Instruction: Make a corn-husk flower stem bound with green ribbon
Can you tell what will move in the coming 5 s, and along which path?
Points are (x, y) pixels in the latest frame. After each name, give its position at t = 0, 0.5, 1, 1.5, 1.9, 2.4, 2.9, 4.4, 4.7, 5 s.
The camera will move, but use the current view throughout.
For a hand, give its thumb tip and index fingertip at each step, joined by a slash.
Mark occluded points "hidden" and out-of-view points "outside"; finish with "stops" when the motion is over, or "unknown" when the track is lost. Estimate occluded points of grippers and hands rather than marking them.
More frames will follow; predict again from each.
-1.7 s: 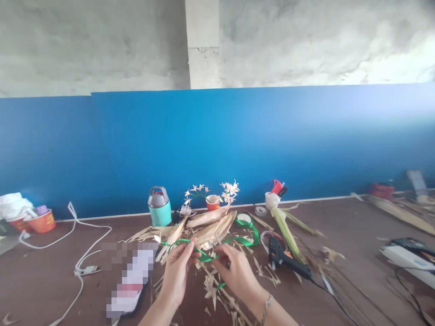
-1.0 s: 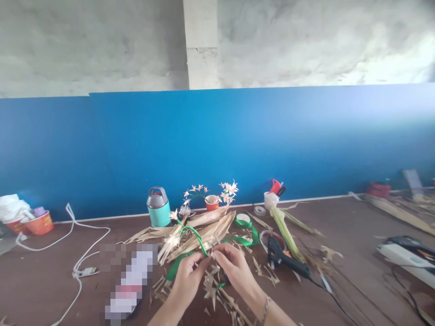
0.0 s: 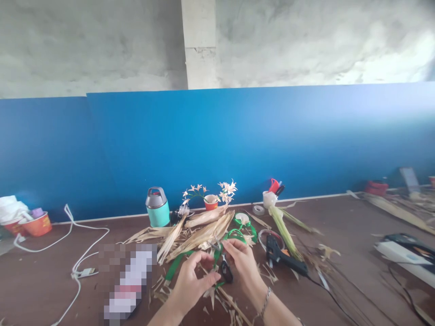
corn-husk flower sprig with green stem: (226, 243) (224, 245) (226, 240) (213, 255) (211, 257) (214, 252) (211, 259) (212, 246) stops
green ribbon strip: (176, 263) (176, 263) (175, 264) (175, 265) (174, 265) (208, 257) (170, 272) (210, 275) (210, 290) (205, 295)
left hand: (217, 272)/(213, 263) (213, 264)/(214, 278) (211, 258)/(208, 267) (207, 261)/(206, 267) (208, 257)/(206, 266) (200, 246)/(199, 262) (201, 248)/(206, 254) (210, 260)/(211, 264) (216, 267)/(211, 274) (213, 278)/(215, 280)
right hand: (222, 241)/(226, 250) (222, 241)/(225, 249) (220, 242)/(221, 253) (218, 254)/(214, 260) (218, 252)/(216, 259) (224, 245)/(221, 251) (221, 257)/(213, 263) (213, 251)/(216, 259) (212, 253)/(215, 262) (215, 259)/(215, 267)

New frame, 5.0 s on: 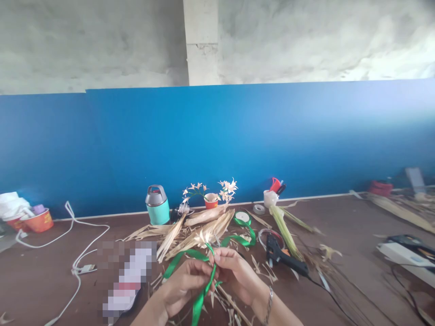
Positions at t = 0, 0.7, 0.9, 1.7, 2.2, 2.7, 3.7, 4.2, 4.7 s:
corn-husk flower sprig with green stem: (210, 247) (206, 246) (204, 247) (203, 219) (196, 215) (199, 218) (201, 216) stops
green ribbon strip: (203, 294) (201, 277) (196, 285) (207, 243) (210, 230) (213, 229) (203, 227) (202, 241) (207, 246)
left hand: (212, 277)/(214, 279) (209, 257)/(210, 263) (207, 253)/(208, 256) (210, 222)/(208, 230) (202, 216)/(202, 222) (206, 222)/(205, 226) (203, 215)/(203, 228) (207, 217)/(209, 229) (206, 215)/(208, 227)
right hand: (214, 258)/(214, 266) (206, 259)/(211, 265) (204, 263)/(207, 266) (214, 237)/(219, 236) (215, 224)/(220, 232) (221, 222)/(225, 229) (209, 225)/(210, 225) (211, 235)/(209, 235) (212, 232)/(211, 234)

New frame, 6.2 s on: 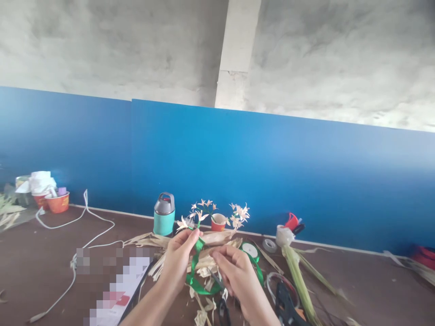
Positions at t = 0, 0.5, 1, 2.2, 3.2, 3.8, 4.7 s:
corn-husk flower sprig with green stem: (196, 226) (194, 225) (186, 221) (200, 234) (180, 218) (211, 244) (186, 222)
green ribbon strip: (196, 255) (185, 259) (181, 256) (192, 269) (174, 257) (186, 291) (176, 265)
left hand: (200, 230)/(201, 241) (197, 227)/(196, 237) (192, 223)/(191, 232) (205, 236)/(198, 253) (184, 221)/(182, 230) (217, 249)/(206, 264) (192, 224)/(189, 236)
right hand: (212, 251)/(208, 261) (200, 256)/(201, 271) (207, 273)/(201, 284) (204, 260)/(199, 270) (203, 286)/(202, 296) (216, 247)/(215, 255) (197, 307)/(188, 318)

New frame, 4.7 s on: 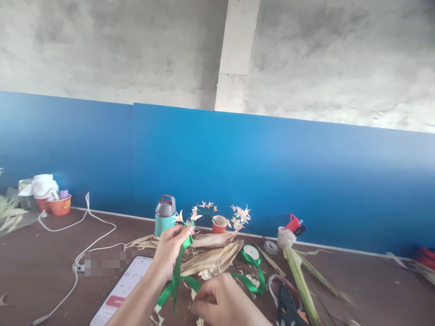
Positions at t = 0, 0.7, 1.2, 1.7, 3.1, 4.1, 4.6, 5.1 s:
corn-husk flower sprig with green stem: (188, 224) (185, 222) (202, 234) (206, 235) (212, 239) (209, 236) (218, 246) (216, 248)
green ribbon strip: (178, 267) (169, 264) (186, 279) (193, 279) (204, 270) hidden hidden hidden
left hand: (193, 226)/(191, 238) (191, 224)/(187, 235) (209, 240)/(206, 253) (211, 244)/(209, 248) (212, 247)/(214, 250) (213, 245)/(212, 255) (217, 258)/(219, 271) (214, 262)/(212, 279)
right hand: (200, 309)/(190, 321) (200, 309)/(192, 311) (200, 260)/(198, 274) (203, 257)/(203, 269) (213, 258)/(207, 266) (212, 255)/(207, 262) (218, 251)/(218, 258) (217, 255)/(216, 262)

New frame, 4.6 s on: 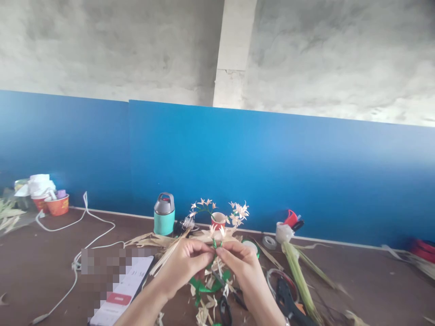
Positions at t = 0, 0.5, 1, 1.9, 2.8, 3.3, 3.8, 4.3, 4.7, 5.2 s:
corn-husk flower sprig with green stem: (216, 242) (214, 245) (214, 244) (216, 245) (219, 242) (219, 241) (209, 234) (217, 239) (206, 231) (204, 229)
left hand: (215, 255)/(217, 266) (212, 258)/(211, 274) (210, 255)/(216, 268) (212, 260)/(211, 272) (215, 261)/(214, 267) (216, 260)/(214, 272) (209, 249)/(206, 255) (216, 258)/(212, 264) (208, 246)/(203, 253) (205, 242)/(200, 248)
right hand: (216, 247)/(216, 254) (215, 251)/(214, 258) (217, 251)/(220, 264) (216, 252)/(220, 264) (216, 249)/(219, 259) (214, 247)/(220, 259) (220, 241)/(217, 243) (221, 241)/(223, 253) (216, 267)/(215, 278) (223, 303)/(216, 307)

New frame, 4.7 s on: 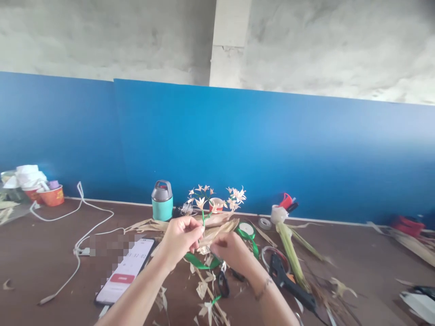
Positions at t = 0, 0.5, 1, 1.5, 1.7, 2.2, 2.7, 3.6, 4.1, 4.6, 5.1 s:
corn-husk flower sprig with green stem: (204, 215) (201, 213) (203, 214) (206, 219) (205, 216) (211, 222) (211, 222) (210, 228) (209, 223) (213, 227) (215, 227)
single corn-husk flower on wire: hidden hidden (224, 218) (219, 219) (219, 221) (225, 220) (226, 222) (227, 227) (228, 224) (221, 225) (221, 222)
left hand: (206, 229)/(202, 235) (203, 225)/(199, 231) (204, 227)/(202, 233) (212, 229)/(207, 238) (212, 227)/(206, 236) (216, 235)/(208, 242) (216, 235)/(207, 242) (211, 252)/(204, 252) (213, 240)/(206, 245) (223, 244)/(217, 256) (226, 245)/(220, 255)
right hand: (214, 247)/(213, 256) (221, 277)/(214, 281) (220, 225)/(224, 232) (219, 226)/(219, 229) (221, 227)/(219, 229) (219, 223)/(219, 231) (217, 226)/(217, 231) (216, 236)/(221, 242) (220, 233)/(222, 238) (217, 237)/(218, 240) (217, 235)/(218, 241)

